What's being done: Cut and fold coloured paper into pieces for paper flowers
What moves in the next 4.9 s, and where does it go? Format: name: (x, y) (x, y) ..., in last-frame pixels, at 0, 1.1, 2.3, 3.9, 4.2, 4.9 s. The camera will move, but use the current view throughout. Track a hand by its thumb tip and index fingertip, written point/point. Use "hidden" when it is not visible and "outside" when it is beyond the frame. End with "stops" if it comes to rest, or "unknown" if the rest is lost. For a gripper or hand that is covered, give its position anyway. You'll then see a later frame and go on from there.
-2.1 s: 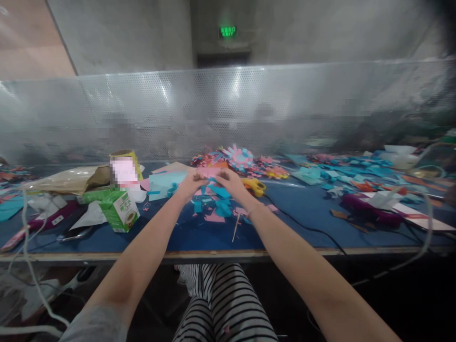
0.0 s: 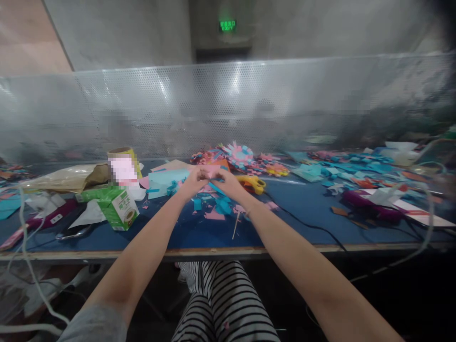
yellow hot glue gun: (252, 182) (252, 182) (252, 182) hidden (243, 174) (227, 166)
left hand: (209, 182)/(208, 173) (207, 178)/(203, 172) (210, 181)/(206, 176) (209, 178)/(204, 177) (206, 179)/(201, 177) (204, 177)/(199, 176)

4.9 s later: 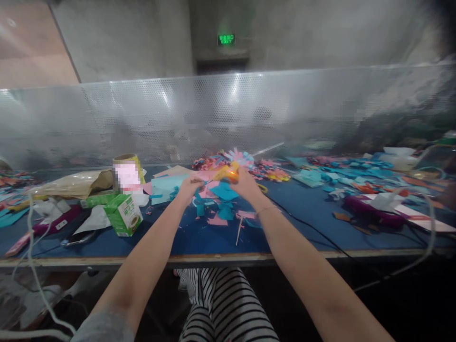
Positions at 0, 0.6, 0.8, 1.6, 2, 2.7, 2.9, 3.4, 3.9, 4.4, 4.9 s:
yellow hot glue gun: (229, 172) (229, 172) (230, 173) (257, 188) stops
pink and blue folded paper piece: (204, 180) (204, 180) (205, 180) (167, 176) (164, 178) (192, 182) (201, 183) (209, 183) stops
left hand: (207, 182)/(202, 182) (206, 183)/(203, 182) (206, 184)/(204, 182) (168, 169)/(166, 168) (163, 171)/(162, 171) unknown
right hand: (232, 183)/(234, 174) (233, 182)/(234, 173) (233, 181)/(235, 173) (233, 185)/(233, 179) (180, 203)/(175, 199) (210, 186)/(210, 184) (220, 177)/(221, 180) (216, 187)/(218, 182) stops

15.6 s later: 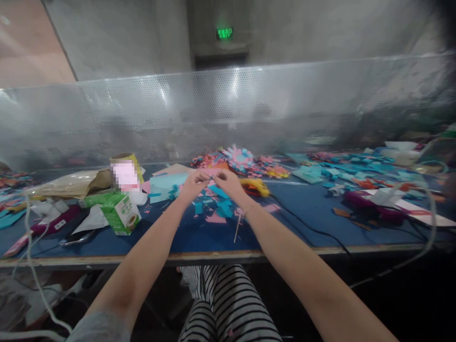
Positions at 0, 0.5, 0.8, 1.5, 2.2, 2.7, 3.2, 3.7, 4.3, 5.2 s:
pink and blue folded paper piece: (210, 178) (210, 178) (208, 175) (207, 174) (208, 175) (208, 174) (208, 174) (209, 174) (210, 175) (200, 177)
left hand: (210, 183)/(209, 180) (209, 183)/(209, 181) (208, 180)/(206, 179) (208, 179)/(204, 178) (207, 177)/(204, 176) (207, 177)/(203, 176) (207, 180)/(205, 177) (211, 182)/(208, 179) (210, 179)/(208, 178) (203, 179)/(200, 177)

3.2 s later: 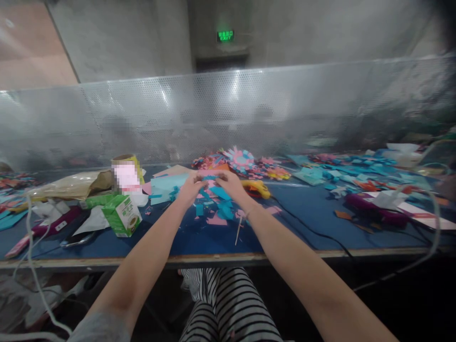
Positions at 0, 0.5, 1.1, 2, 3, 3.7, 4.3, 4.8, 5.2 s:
yellow hot glue gun: (258, 187) (258, 187) (258, 187) hidden (229, 170) (230, 169) (244, 178) (257, 188) (257, 188)
pink and blue folded paper piece: (209, 176) (210, 176) (211, 176) (201, 178) (203, 178) (204, 178) (169, 177) stops
left hand: (208, 182)/(206, 179) (212, 183)/(209, 180) (211, 181)/(209, 180) (204, 181)/(201, 179) (205, 182)/(202, 181) (206, 182)/(204, 182) (172, 170)/(168, 170) unknown

